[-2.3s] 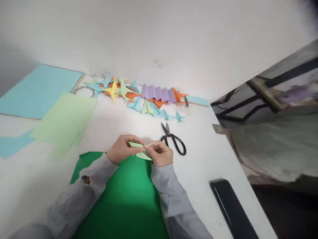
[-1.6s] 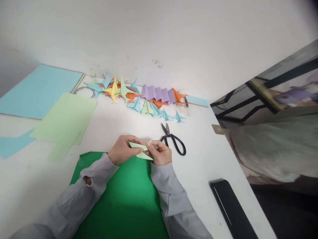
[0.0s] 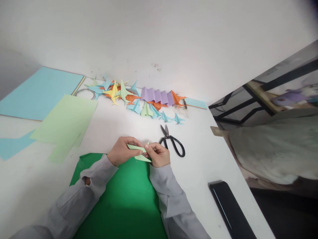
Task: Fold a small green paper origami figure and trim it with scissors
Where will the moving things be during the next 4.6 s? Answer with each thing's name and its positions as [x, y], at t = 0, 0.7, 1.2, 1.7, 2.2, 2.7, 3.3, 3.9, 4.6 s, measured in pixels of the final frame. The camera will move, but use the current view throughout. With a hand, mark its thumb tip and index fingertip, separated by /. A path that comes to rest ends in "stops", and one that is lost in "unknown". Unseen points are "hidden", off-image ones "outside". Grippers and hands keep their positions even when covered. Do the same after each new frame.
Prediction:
left hand: [141, 151]/[141, 149] [142, 151]/[142, 148] [142, 148]/[140, 136] [145, 148]/[143, 142] [144, 147]/[140, 143] [142, 141]/[140, 143] [144, 149]/[140, 144] stops

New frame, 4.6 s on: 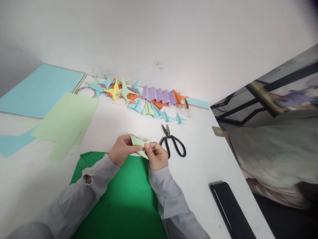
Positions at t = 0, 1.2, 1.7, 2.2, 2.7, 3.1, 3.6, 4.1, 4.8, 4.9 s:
right hand: [145, 143]/[145, 149] [148, 144]/[144, 152] [147, 143]/[144, 153] [147, 143]/[145, 154] [147, 143]/[145, 154] [148, 144]/[147, 156] [148, 145]/[149, 157] [148, 145]/[149, 157] [143, 147]/[145, 157] [143, 147]/[145, 156]

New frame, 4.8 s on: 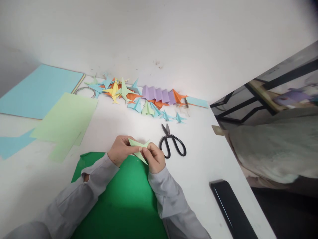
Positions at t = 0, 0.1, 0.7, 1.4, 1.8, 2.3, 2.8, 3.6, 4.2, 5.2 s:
left hand: [143, 148]/[139, 147] [143, 148]/[139, 147] [143, 147]/[140, 146] [140, 142]/[139, 143] [142, 141]/[141, 142] [140, 142]/[139, 144] [143, 147]/[139, 145] [143, 149]/[139, 147] [140, 151]/[139, 147] [139, 151]/[140, 148]
right hand: [143, 147]/[145, 156] [143, 147]/[145, 156] [143, 145]/[142, 154] [143, 143]/[141, 150] [141, 143]/[142, 151] [138, 147]/[138, 148] [141, 145]/[140, 147] [141, 145]/[141, 149] stops

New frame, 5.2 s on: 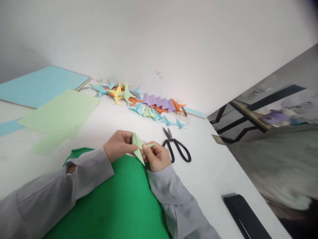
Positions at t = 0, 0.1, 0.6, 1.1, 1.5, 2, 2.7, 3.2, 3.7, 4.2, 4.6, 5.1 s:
small light green origami figure: [139, 146] [139, 146] [138, 147] [139, 146] [138, 147] [140, 147] [137, 144] [134, 150] [146, 137] [145, 138] [148, 144] [146, 145]
left hand: [140, 150]/[141, 146] [139, 149]/[141, 146] [139, 151]/[140, 146] [143, 150]/[142, 146] [143, 150]/[141, 143] [144, 148]/[141, 142] [144, 141]/[140, 131] [142, 135]/[140, 144] [138, 146]/[142, 130] [139, 145]/[145, 143] [143, 147]/[146, 146] [142, 145]/[144, 143]
right hand: [143, 144]/[142, 150] [142, 144]/[142, 150] [142, 145]/[142, 151] [143, 145]/[144, 153] [143, 144]/[142, 154] [143, 144]/[147, 155] [143, 144]/[143, 154] [135, 151]/[137, 158] [148, 139]/[147, 145] [145, 140]/[144, 145] [146, 141]/[146, 142] [145, 142]/[144, 144]

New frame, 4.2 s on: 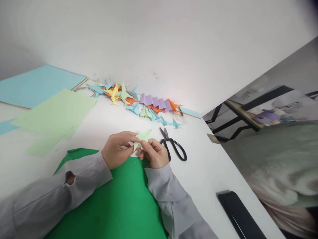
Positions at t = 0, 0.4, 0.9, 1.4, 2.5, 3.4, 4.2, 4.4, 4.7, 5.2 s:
small light green origami figure: [142, 139] [145, 144] [143, 146] [143, 150] [140, 153] [139, 156] [138, 155] stops
left hand: [136, 145]/[142, 144] [140, 148]/[143, 147] [140, 146]/[142, 144] [143, 148]/[142, 146] [143, 145]/[138, 143] [144, 150]/[138, 148] [143, 149]/[137, 148] [142, 145]/[137, 148] [142, 143]/[137, 148] [142, 150]/[138, 147]
right hand: [142, 141]/[141, 145] [143, 142]/[143, 143] [142, 143]/[141, 145] [142, 148]/[141, 149] [138, 152]/[140, 156] [136, 154]/[137, 158] [134, 153]/[135, 156] [134, 154]/[136, 158] [135, 153]/[136, 156] [136, 152]/[138, 155]

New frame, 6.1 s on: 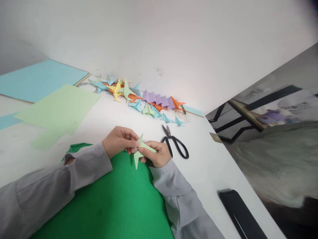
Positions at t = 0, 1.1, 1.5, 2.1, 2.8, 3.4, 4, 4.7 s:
left hand: [144, 145]/[139, 142] [143, 147]/[139, 143] [143, 142]/[139, 143] [144, 145]/[139, 141] [148, 148]/[140, 145] [143, 134]/[138, 146] [146, 143]/[139, 140] [146, 148]/[142, 142]

